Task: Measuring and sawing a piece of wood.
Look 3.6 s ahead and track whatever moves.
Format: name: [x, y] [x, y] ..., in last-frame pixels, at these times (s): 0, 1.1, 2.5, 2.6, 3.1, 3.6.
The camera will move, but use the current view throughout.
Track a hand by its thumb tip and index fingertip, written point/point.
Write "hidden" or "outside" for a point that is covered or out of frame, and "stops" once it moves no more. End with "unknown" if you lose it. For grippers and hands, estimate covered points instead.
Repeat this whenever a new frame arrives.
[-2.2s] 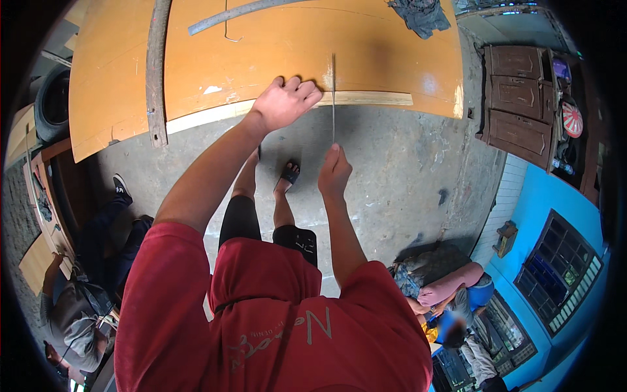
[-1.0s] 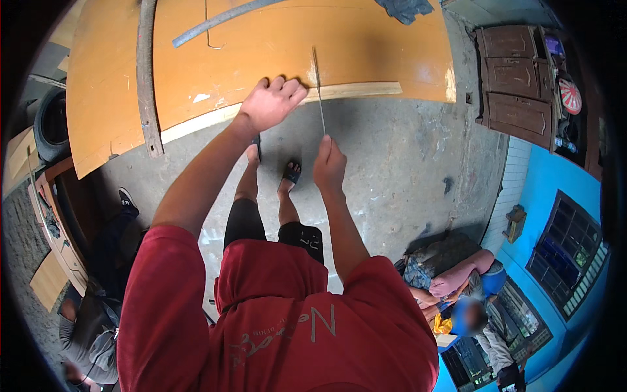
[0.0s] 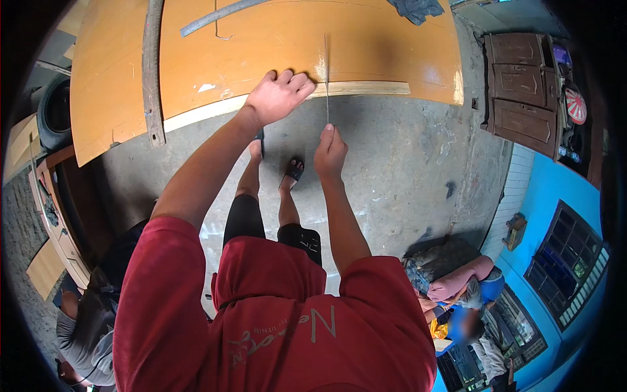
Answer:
thin hand saw: [327, 84] [329, 79] [325, 64] [326, 62] [326, 99] [331, 101]
right hand: [328, 124]/[321, 133] [330, 119]/[323, 130] [326, 106]/[320, 116] [326, 107]/[320, 118] [324, 133]/[318, 141] [327, 141]/[321, 149]

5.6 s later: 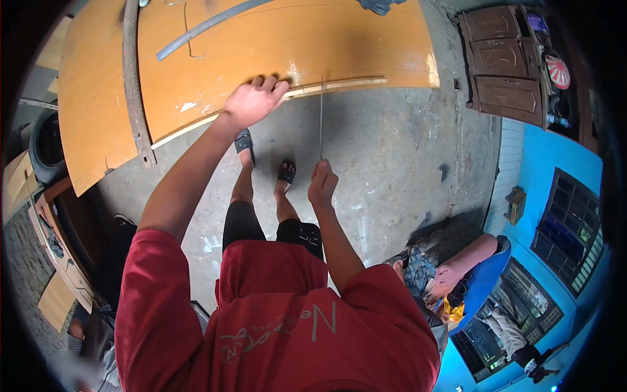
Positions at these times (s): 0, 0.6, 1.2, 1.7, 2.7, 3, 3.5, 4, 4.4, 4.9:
thin hand saw: [321, 122] [304, 67] [299, 72] [299, 68] [301, 68] [301, 74] [302, 76] [306, 96] [305, 76] [301, 65]
long pale wooden strip: [218, 116] [223, 109] [225, 107] [226, 104] [221, 105] stops
left hand: [280, 97]/[280, 85] [290, 93]/[277, 81] [282, 72]/[274, 80] [289, 72]/[279, 79] stops
right hand: [322, 160]/[314, 173] [309, 108]/[302, 119] [304, 114]/[302, 125] [307, 111]/[303, 122] [307, 110]/[304, 120] [306, 116]/[303, 126] [309, 117]/[305, 131] [313, 137]/[308, 151] [312, 119]/[306, 134] [307, 102]/[302, 114]

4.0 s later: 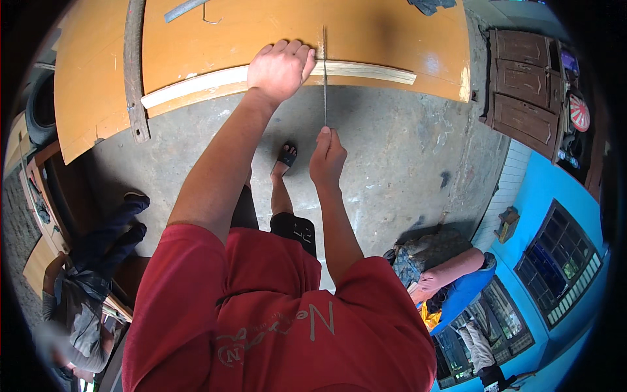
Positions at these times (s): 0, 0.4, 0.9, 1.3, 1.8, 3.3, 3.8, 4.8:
thin hand saw: [325, 82] [328, 60] [327, 48] [327, 48] [327, 48] hidden hidden hidden
short pale wooden piece: hidden hidden hidden hidden hidden [307, 148] [304, 143] [305, 129]
left hand: [312, 53]/[300, 58] [313, 53]/[302, 57] [312, 53]/[302, 58] [314, 53]/[304, 58] [314, 54]/[303, 59] [307, 42]/[285, 42] [288, 36]/[284, 25] [287, 54]/[283, 54]
right hand: [326, 128]/[318, 142] [329, 109]/[318, 123] [326, 90]/[318, 102] [327, 95]/[320, 106] [325, 89]/[317, 101] [308, 156]/[315, 156] [302, 153]/[306, 149] [295, 141]/[305, 135]

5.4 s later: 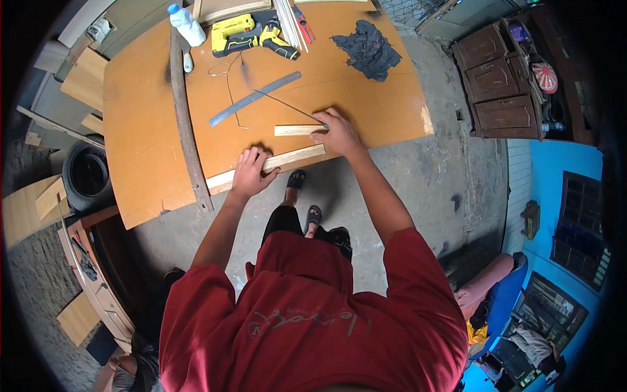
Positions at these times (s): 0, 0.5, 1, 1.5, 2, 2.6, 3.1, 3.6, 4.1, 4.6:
thin hand saw: [292, 108] [324, 97] [318, 122] [355, 135] [391, 152] [366, 151] [362, 109] [360, 106] [356, 103] [345, 126]
long pale wooden strip: [272, 163] [276, 158] [273, 159] [271, 162] [288, 157] [290, 149] stops
short pale wooden piece: [299, 129] [304, 132] [307, 131] [307, 131] [307, 131] [310, 129] [315, 130] [312, 132] stops
left hand: [277, 170]/[269, 155] [280, 164]/[275, 152] [262, 166]/[258, 157] [260, 173]/[252, 161] [274, 169]/[267, 157] [290, 154]/[283, 125] [290, 155]/[288, 131] [292, 155]/[283, 124] [292, 155]/[282, 125] [284, 158]/[274, 137]
right hand: [316, 133]/[318, 119] [334, 133]/[335, 122] [326, 151]/[328, 136] [345, 157]/[351, 158] [367, 174]/[364, 177] [349, 180]/[345, 185] [349, 131]/[351, 132] [348, 128]/[347, 128] [345, 129]/[347, 130] [337, 149]/[340, 153]

